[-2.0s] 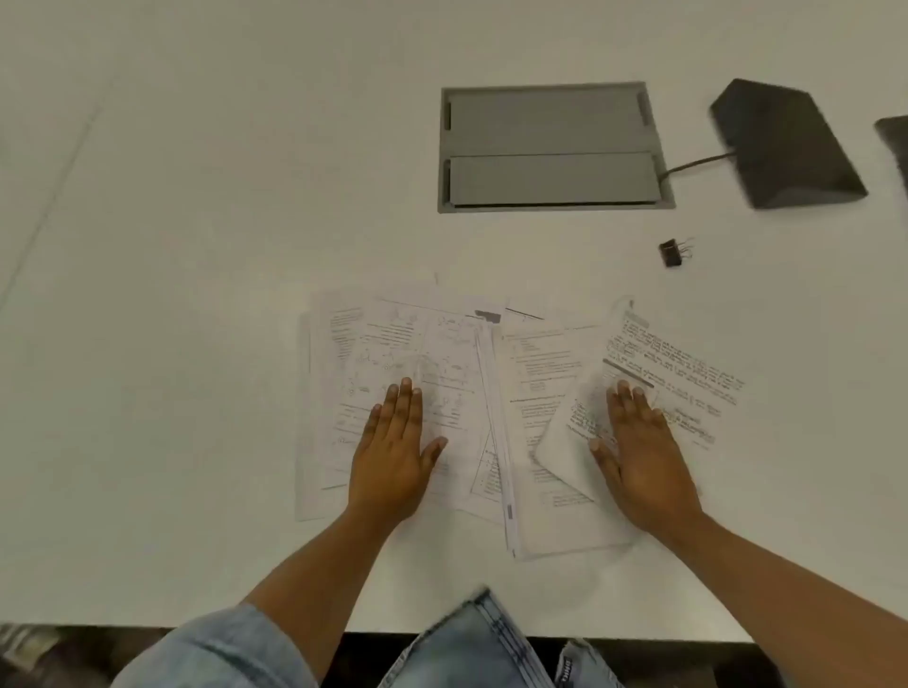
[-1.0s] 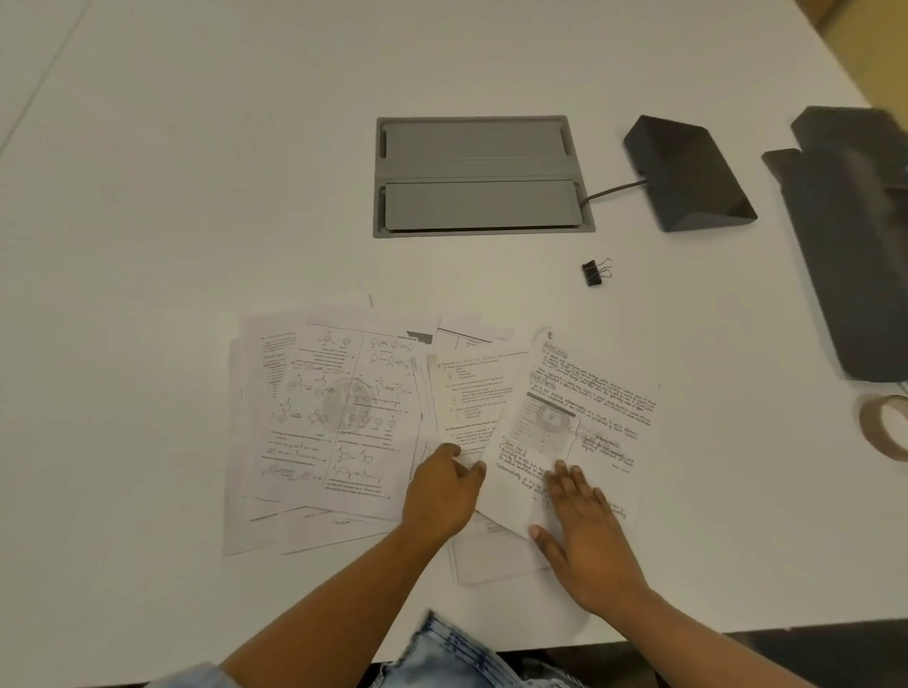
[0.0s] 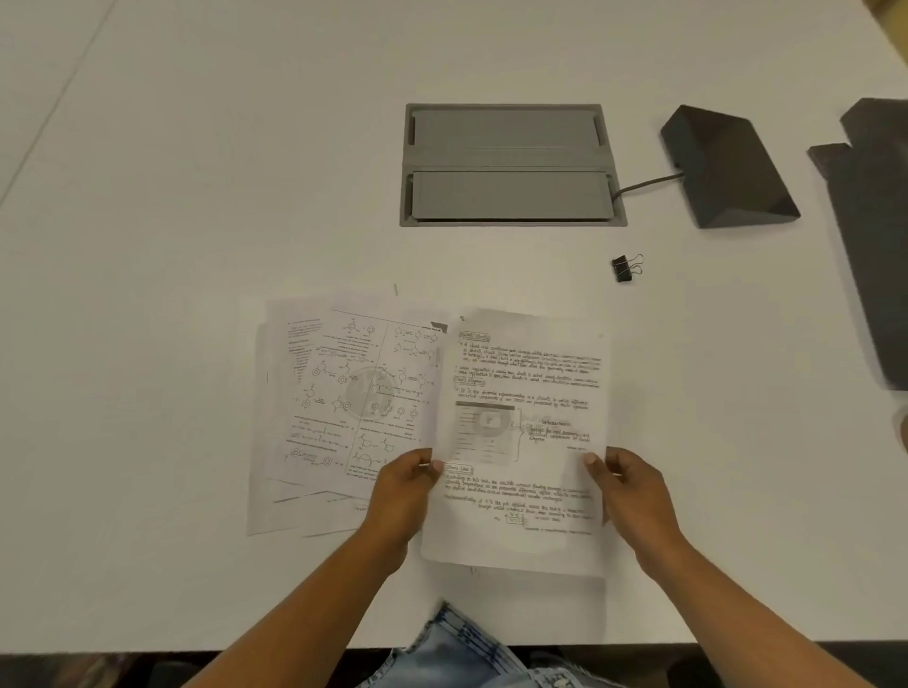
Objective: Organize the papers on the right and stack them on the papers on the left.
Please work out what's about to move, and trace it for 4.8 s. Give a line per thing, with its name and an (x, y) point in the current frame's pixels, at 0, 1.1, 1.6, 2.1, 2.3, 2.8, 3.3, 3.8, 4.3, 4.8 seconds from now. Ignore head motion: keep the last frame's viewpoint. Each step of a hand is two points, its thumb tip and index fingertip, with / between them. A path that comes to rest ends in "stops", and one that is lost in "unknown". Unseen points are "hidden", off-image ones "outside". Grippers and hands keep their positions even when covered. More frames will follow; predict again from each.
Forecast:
handwritten notes sheet: (519, 444) (403, 425) (402, 425) (389, 416) (382, 411) hidden hidden hidden hidden hidden
stack of printed question papers: hidden (554, 433) (590, 424) (578, 402) (525, 400) (471, 411) (492, 428) (471, 432) (496, 432) (513, 423)
chemistry diagram papers: (357, 404) (357, 404) (357, 404) (357, 404) (357, 404) (357, 404) (367, 401) (373, 402) (391, 401) (387, 395)
left hand: (438, 462)/(451, 459) (326, 467)/(336, 457) (327, 463)/(335, 454) (323, 456)/(330, 444) (368, 453)/(377, 443) (403, 434)/(413, 420) (342, 438)/(280, 427) (337, 440)/(279, 422) (359, 411)/(297, 398) (324, 389)/(328, 394)
right hand: (591, 455)/(585, 457) (609, 468)/(616, 461) (641, 461)/(647, 455) (635, 445)/(637, 432) (587, 441)/(587, 424) (549, 446)/(547, 418) (588, 461)/(584, 439) (578, 459)/(581, 445) (599, 464)/(596, 451) (609, 457)/(608, 440)

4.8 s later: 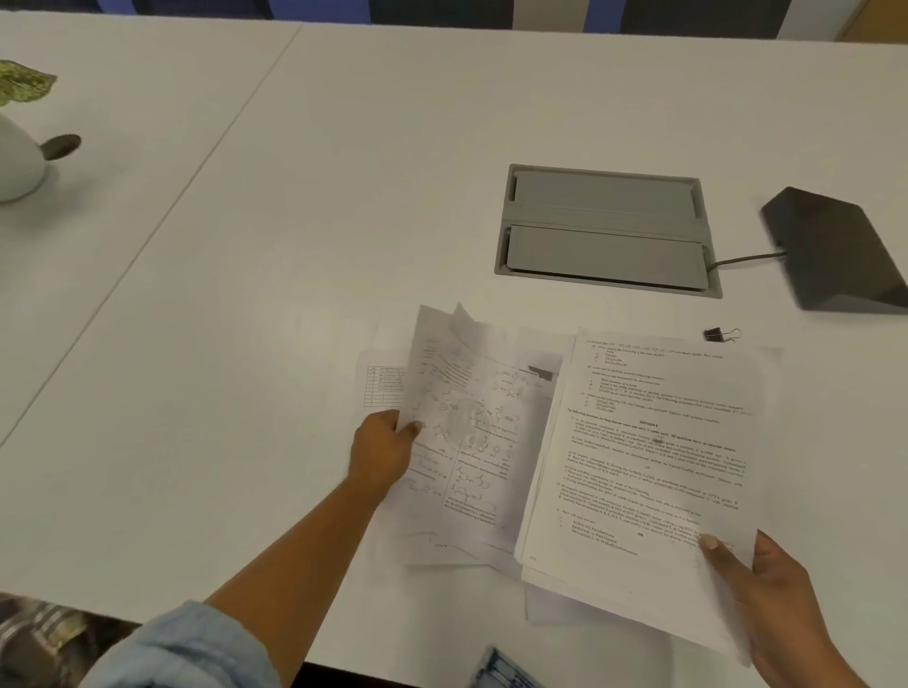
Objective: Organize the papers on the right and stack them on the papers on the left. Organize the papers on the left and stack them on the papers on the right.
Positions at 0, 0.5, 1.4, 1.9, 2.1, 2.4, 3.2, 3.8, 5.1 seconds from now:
stack of printed question papers: (647, 487) (638, 480) (603, 506) (602, 505) (603, 508) (605, 505) (605, 505) hidden hidden
chemistry diagram papers: (468, 433) (469, 422) (413, 451) (405, 467) (407, 469) (407, 476) (410, 448) (568, 467) (624, 467)
left hand: (415, 418)/(416, 423) (427, 412)/(427, 425) (366, 419)/(357, 411) (357, 434)/(345, 410) (361, 424)/(342, 403) (381, 471)/(315, 432) (366, 459)/(370, 461) (480, 443)/(441, 406) (523, 420)/(527, 401)
right hand: (703, 536)/(703, 518) (691, 528)/(687, 511) (652, 552)/(654, 530) (652, 550)/(658, 530) (650, 549)/(660, 529) (653, 551)/(661, 532) (654, 549)/(659, 528) (625, 489)/(607, 463) (655, 486)/(644, 475)

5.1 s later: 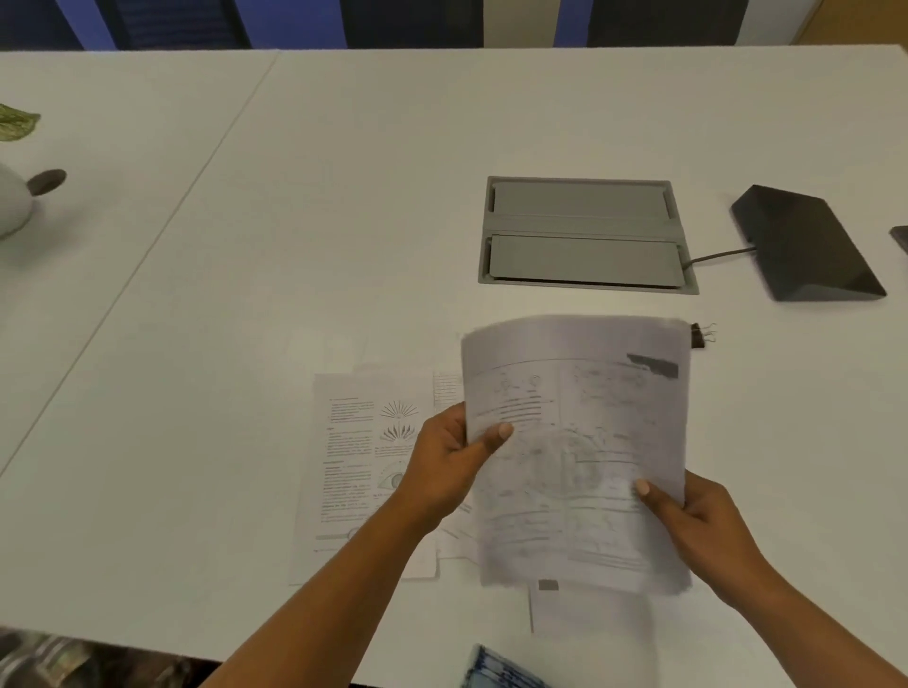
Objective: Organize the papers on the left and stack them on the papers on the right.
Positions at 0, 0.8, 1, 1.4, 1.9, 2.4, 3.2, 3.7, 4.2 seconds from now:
chemistry diagram papers: (579, 454) (607, 517) (608, 517) (609, 520) (605, 518) (605, 521) (640, 441) hidden hidden
eye diagram papers: (372, 461) (407, 465) (411, 465) (421, 460) (396, 469) (379, 472) (489, 402) (545, 465) (576, 428)
left hand: (508, 422)/(511, 404) (408, 494)/(340, 482) (414, 495)/(347, 481) (422, 493)/(389, 476) (376, 475)/(363, 468) (337, 476)/(341, 473) (416, 411)/(427, 396) (486, 456)/(455, 423) (509, 451)/(502, 412)
right hand: (639, 479)/(628, 469) (655, 542)/(665, 534) (652, 544)/(663, 537) (655, 543)/(666, 533) (655, 540)/(661, 530) (654, 542)/(656, 529) (617, 507)/(606, 501) (616, 483)/(595, 459) (613, 454)/(609, 426)

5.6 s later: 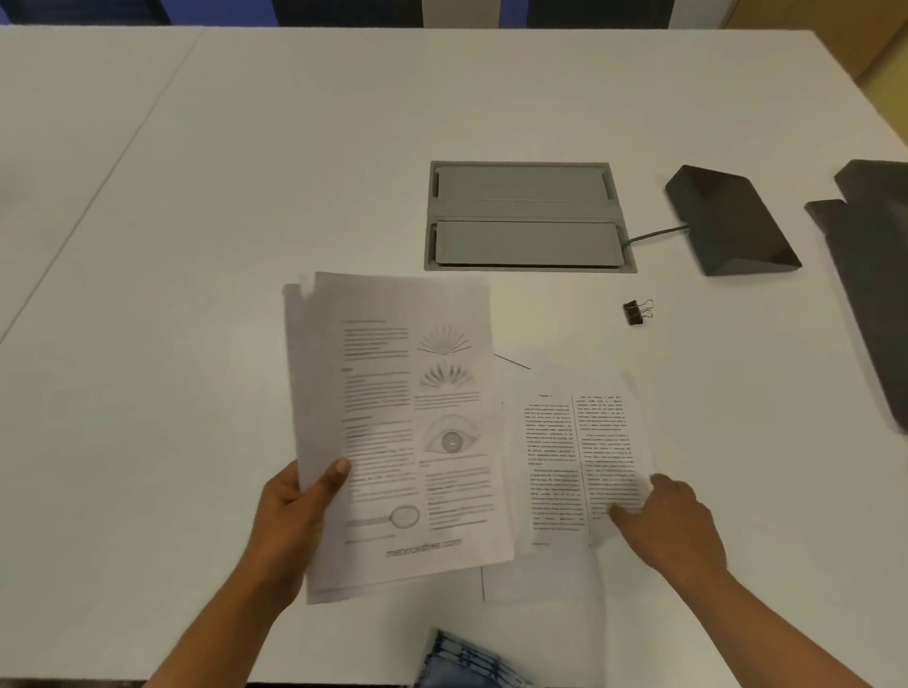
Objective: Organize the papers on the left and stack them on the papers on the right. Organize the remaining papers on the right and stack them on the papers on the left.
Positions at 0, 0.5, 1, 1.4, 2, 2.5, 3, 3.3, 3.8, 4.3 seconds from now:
eye diagram papers: (403, 433) (354, 440) (359, 444) (367, 450) (290, 420) (382, 432) hidden hidden hidden hidden
two-column text papers: (579, 461) (576, 468) (550, 479) (549, 480) (587, 444) (539, 395) (505, 394) (479, 396) (384, 423) (356, 435)
left hand: (346, 462)/(356, 451) (309, 475)/(318, 464) (313, 477)/(319, 466) (322, 478)/(328, 470) (254, 453)/(259, 445) (396, 460)/(404, 448) (404, 409)/(423, 409) (400, 421)/(405, 408) (319, 458)/(322, 443) (296, 468)/(301, 453)
right hand: (601, 500)/(642, 489) (591, 532)/(639, 514) (578, 538)/(631, 516) (578, 540)/(628, 511) (648, 494)/(650, 488) (601, 454)/(602, 436) (559, 447)/(567, 402) (553, 451)/(554, 422) (550, 549)/(613, 519) (554, 534)/(610, 515)

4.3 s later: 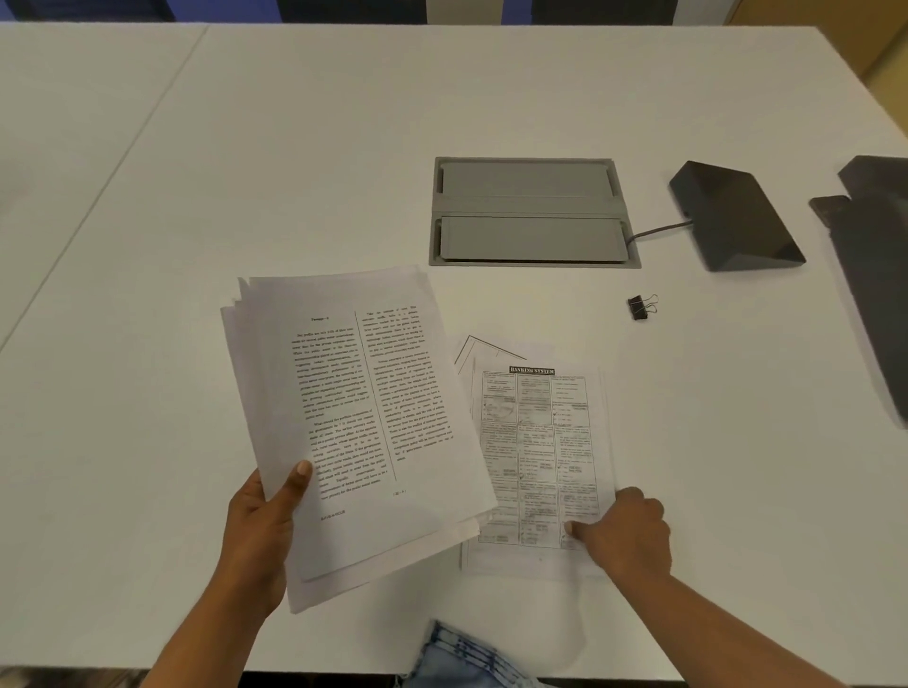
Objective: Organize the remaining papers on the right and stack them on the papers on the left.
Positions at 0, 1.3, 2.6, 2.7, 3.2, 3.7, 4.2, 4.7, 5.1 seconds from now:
two-column text papers: (365, 426) (332, 421) hidden hidden hidden hidden hidden hidden hidden
papers headed Banking System: (539, 465) (589, 436) (518, 415) (534, 428) (609, 454) (616, 452) (634, 460) (647, 469) (647, 470)
bordered table papers: (471, 362) (471, 362) hidden hidden (467, 434) (473, 433) (489, 435) (498, 427) (497, 433)
left hand: (306, 458)/(310, 444) (277, 453)/(277, 441) (450, 425)/(460, 403) (460, 425)/(458, 404) (450, 498)/(402, 467) (452, 503)/(405, 463) (487, 483)/(440, 451) (475, 482)/(436, 451) (482, 488)/(441, 446)
right hand: (560, 526)/(615, 508) (632, 499)/(632, 486) (579, 443)/(563, 419) (590, 443)/(577, 420) (660, 475)/(647, 456) (667, 475)/(656, 454) (684, 486)/(675, 464) (697, 498)/(688, 473) (696, 499)/(688, 475)

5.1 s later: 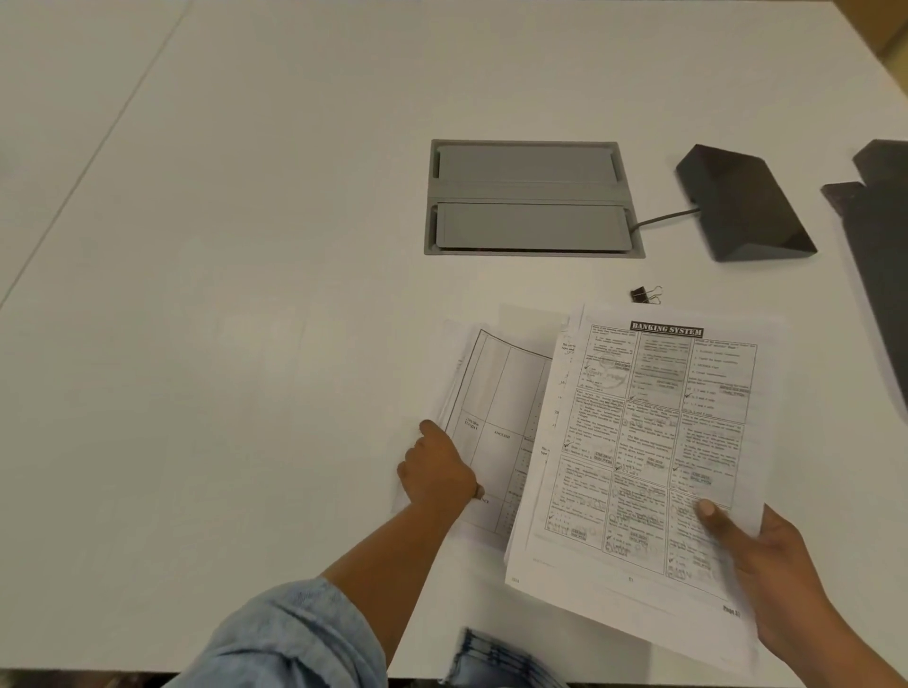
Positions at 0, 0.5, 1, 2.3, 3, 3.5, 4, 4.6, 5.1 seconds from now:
papers headed Banking System: (648, 472) (672, 470) (689, 447) hidden hidden hidden hidden hidden hidden
bordered table papers: (494, 430) (486, 432) (467, 353) (563, 382) (560, 407) (648, 460) (662, 454) (671, 392) hidden
sheet with small number table: hidden hidden hidden (495, 482) (489, 443) (486, 426) (451, 405) (542, 384) (532, 413)
left hand: (477, 488)/(435, 444) (428, 450)/(421, 444) (397, 404)/(397, 391) (499, 373)/(485, 338) (502, 382)/(498, 375) (463, 490)/(395, 463) (387, 448)/(391, 455) (424, 449)/(436, 447) (451, 439)/(399, 404)
right hand: (699, 504)/(691, 478) (728, 500)/(722, 479) (738, 466)/(736, 443) (598, 387)/(619, 349) (622, 427)/(606, 412) (698, 475)/(688, 460) (716, 480)/(698, 454) (630, 447)/(619, 434) (595, 442)/(575, 416)

